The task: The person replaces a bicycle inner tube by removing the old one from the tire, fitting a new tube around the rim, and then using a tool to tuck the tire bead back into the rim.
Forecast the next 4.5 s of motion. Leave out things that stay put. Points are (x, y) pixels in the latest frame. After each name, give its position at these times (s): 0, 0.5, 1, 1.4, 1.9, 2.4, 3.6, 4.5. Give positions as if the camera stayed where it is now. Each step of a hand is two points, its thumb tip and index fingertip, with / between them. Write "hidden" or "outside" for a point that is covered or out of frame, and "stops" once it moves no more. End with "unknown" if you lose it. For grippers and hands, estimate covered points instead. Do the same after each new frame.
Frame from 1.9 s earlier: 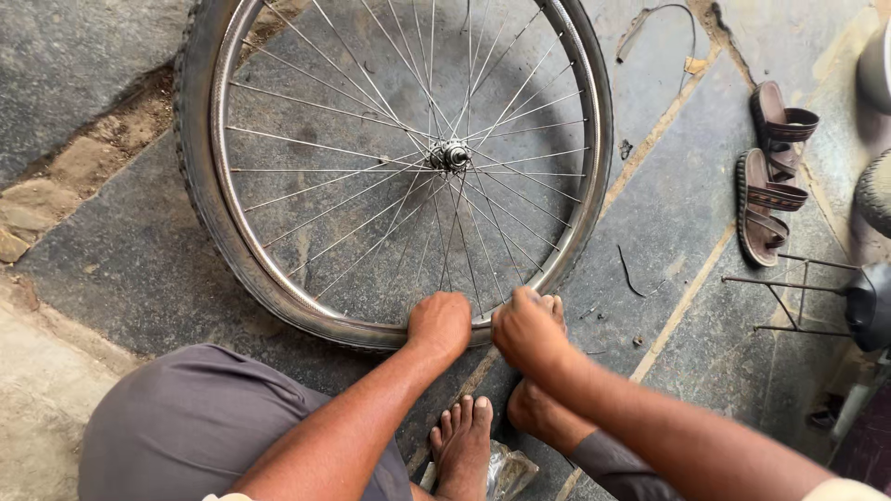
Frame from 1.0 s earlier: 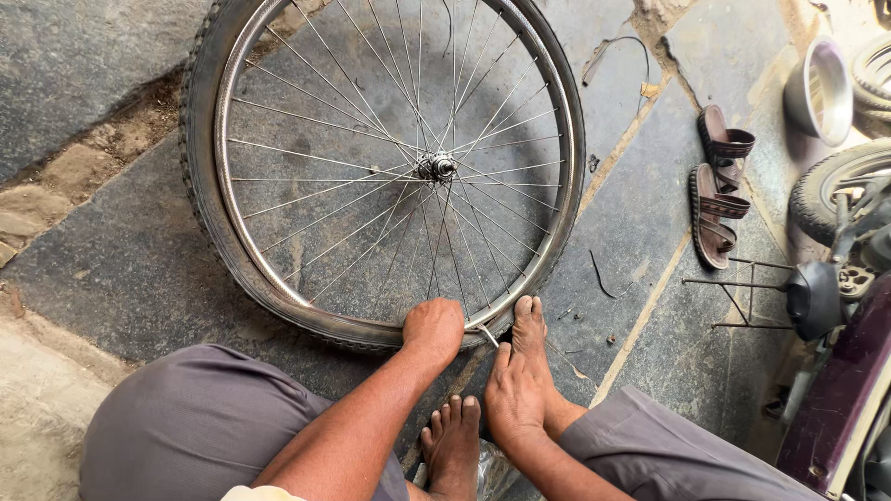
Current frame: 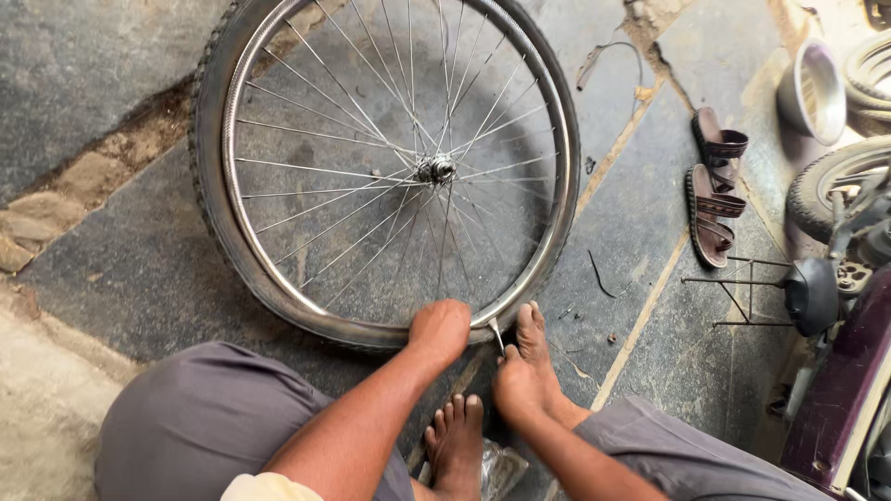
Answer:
bent metal tire lever: (500, 344) (479, 351) (445, 363) (487, 316) (472, 289) (478, 318) (483, 351) (468, 368)
left hand: (456, 320)/(456, 323) (448, 319)/(448, 325) (434, 317)/(435, 323) (431, 338)/(431, 326) (430, 323)/(429, 319) (432, 321)/(432, 320) (437, 329)/(435, 324) (435, 317)/(436, 319)
right hand: (497, 337)/(500, 332) (462, 347)/(463, 352) (433, 373)/(428, 384) (501, 317)/(501, 313) (471, 315)/(482, 316) (488, 313)/(489, 318) (481, 388)/(484, 342) (437, 412)/(462, 378)

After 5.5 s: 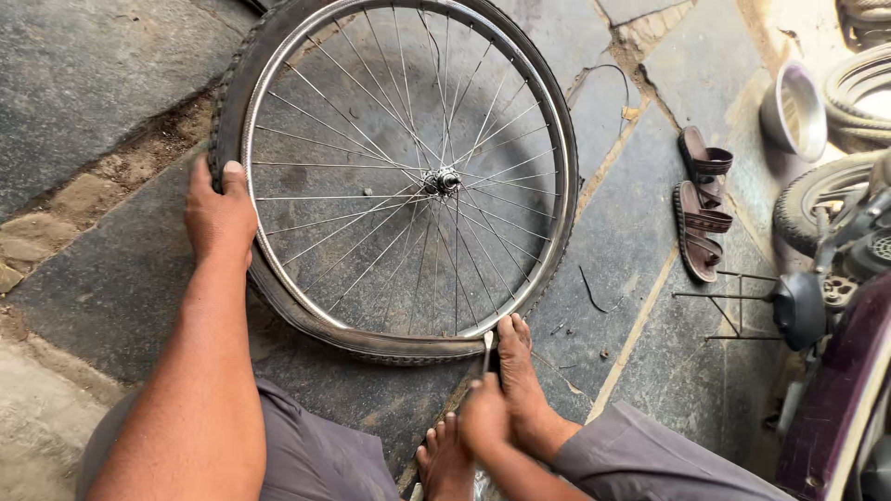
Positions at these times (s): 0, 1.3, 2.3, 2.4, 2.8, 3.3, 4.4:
spoked bicycle wheel with tire: (420, 177) (440, 182) stops
bent metal tire lever: (487, 366) (397, 323) (388, 336) (389, 343) (399, 365) (395, 353) (379, 372)
left hand: (235, 162)/(208, 158) (259, 169)/(254, 196) (264, 167)/(257, 194) (265, 169)/(261, 195) (262, 166)/(260, 192) (259, 165)/(257, 190) (256, 162)/(243, 185)
right hand: (471, 364)/(473, 370) (409, 320)/(412, 321) (398, 358)/(406, 331) (407, 381)/(404, 339) (422, 428)/(424, 388) (390, 365)/(393, 370) (355, 386)/(355, 379)

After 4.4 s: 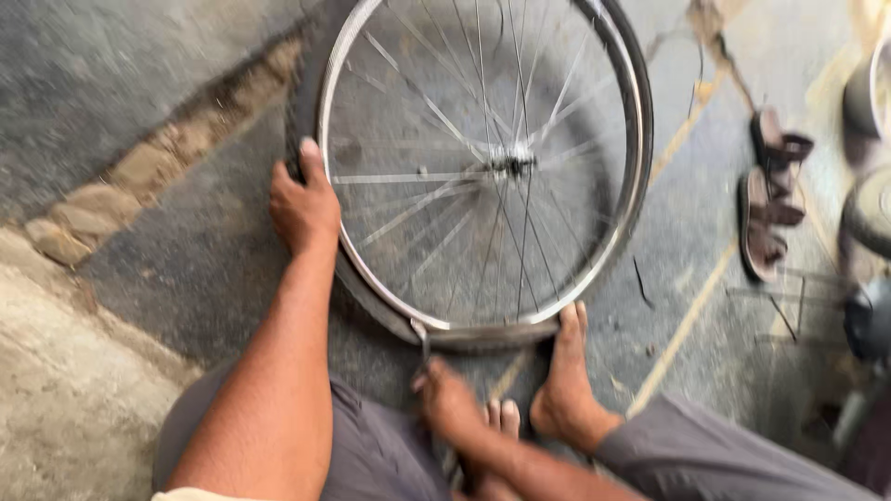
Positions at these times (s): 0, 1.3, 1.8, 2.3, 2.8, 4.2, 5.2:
bent metal tire lever: (425, 355) (482, 326) (466, 308) (467, 334) (469, 360) (466, 364) (459, 311)
left hand: (309, 132)/(292, 156) (311, 140)/(302, 168) (310, 140)/(303, 166) (313, 142)/(306, 171) (316, 139)/(308, 167) (305, 139)/(291, 164) (318, 141)/(281, 158)
right hand: (401, 368)/(400, 360) (495, 331)/(498, 328) (474, 296)/(477, 300) (471, 340)/(479, 320) (467, 413)/(464, 363) (462, 400)/(470, 397) (479, 317)/(479, 313)

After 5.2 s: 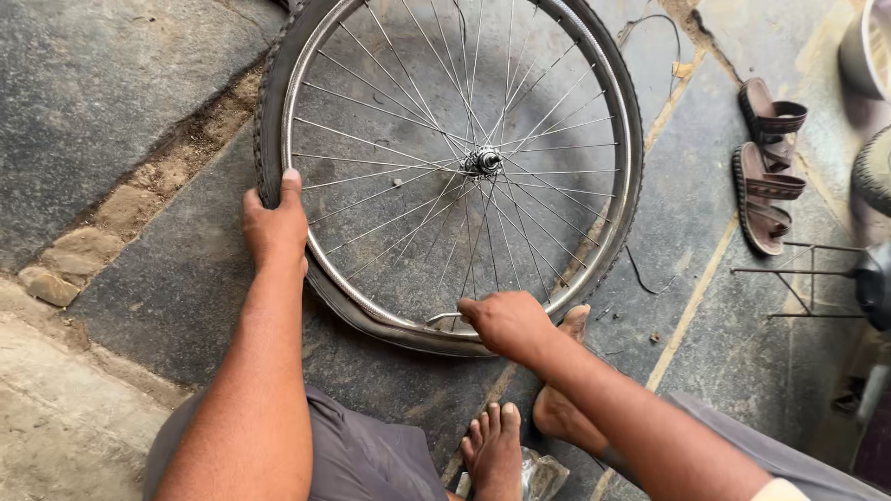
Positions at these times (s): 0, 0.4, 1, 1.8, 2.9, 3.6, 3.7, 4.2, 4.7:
bent metal tire lever: (452, 316) (437, 318) (446, 354) (428, 371) (385, 366) (372, 343) (377, 347) (363, 382) (400, 380)
left hand: (293, 163)/(263, 183) (292, 171)/(273, 198) (298, 172)/(283, 199) (299, 167)/(268, 193) (299, 171)/(267, 197) (303, 169)/(263, 193) (303, 167)/(261, 190) (302, 167)/(260, 188) (284, 151)/(275, 180)
right hand: (472, 320)/(472, 316) (446, 312)/(453, 310) (452, 401)/(445, 347) (428, 451)/(434, 391) (414, 373)/(427, 384) (353, 325)/(335, 336) (351, 343)/(342, 357) (368, 406)/(383, 404) (387, 321)/(396, 294)

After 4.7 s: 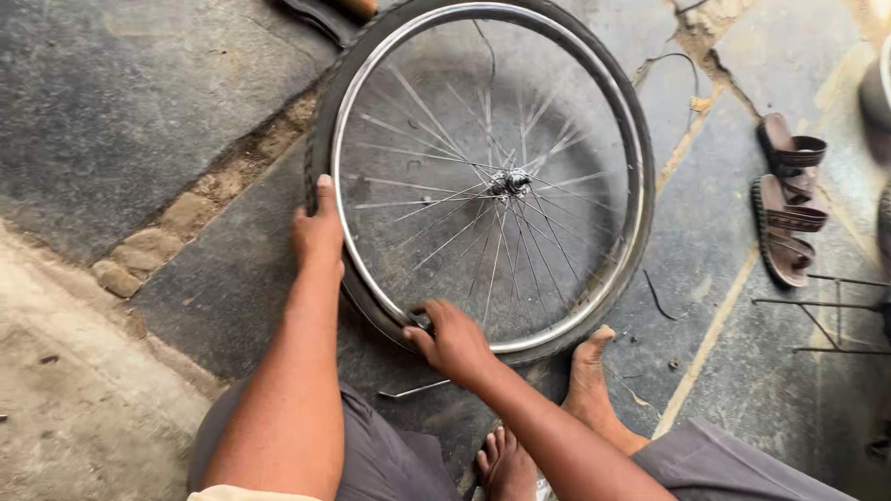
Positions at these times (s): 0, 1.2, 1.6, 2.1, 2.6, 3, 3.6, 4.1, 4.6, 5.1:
left hand: (326, 169)/(314, 195) (360, 201)/(338, 191) (357, 197)/(318, 193) (331, 179)/(335, 192) (329, 183)/(332, 198) (329, 183)/(333, 198) (333, 185)/(331, 197) (337, 185)/(326, 195) (365, 265)/(356, 253) (392, 303)/(382, 294)
right hand: (410, 331)/(420, 306) (373, 293)/(392, 312) (396, 281)/(391, 267) (388, 290)/(383, 281) (410, 303)/(388, 288) (400, 295)/(379, 281) (384, 324)/(394, 273) (363, 315)/(393, 261) (363, 306)/(377, 270) (393, 331)/(427, 267)

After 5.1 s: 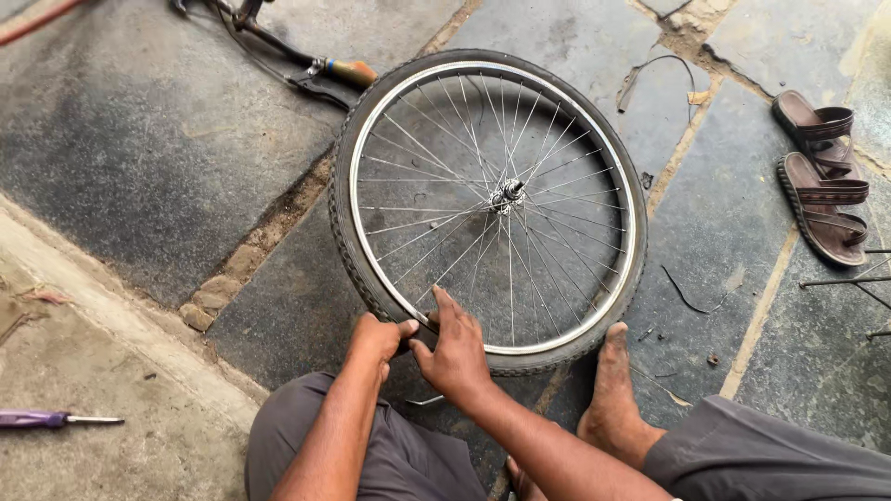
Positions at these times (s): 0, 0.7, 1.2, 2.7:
left hand: (418, 322)/(410, 316) (419, 331)/(416, 321) (414, 331)/(408, 319) (342, 195)/(345, 219)
right hand: (418, 346)/(441, 286) (436, 342)/(436, 294) (438, 332)/(425, 282) (488, 179)/(510, 171)

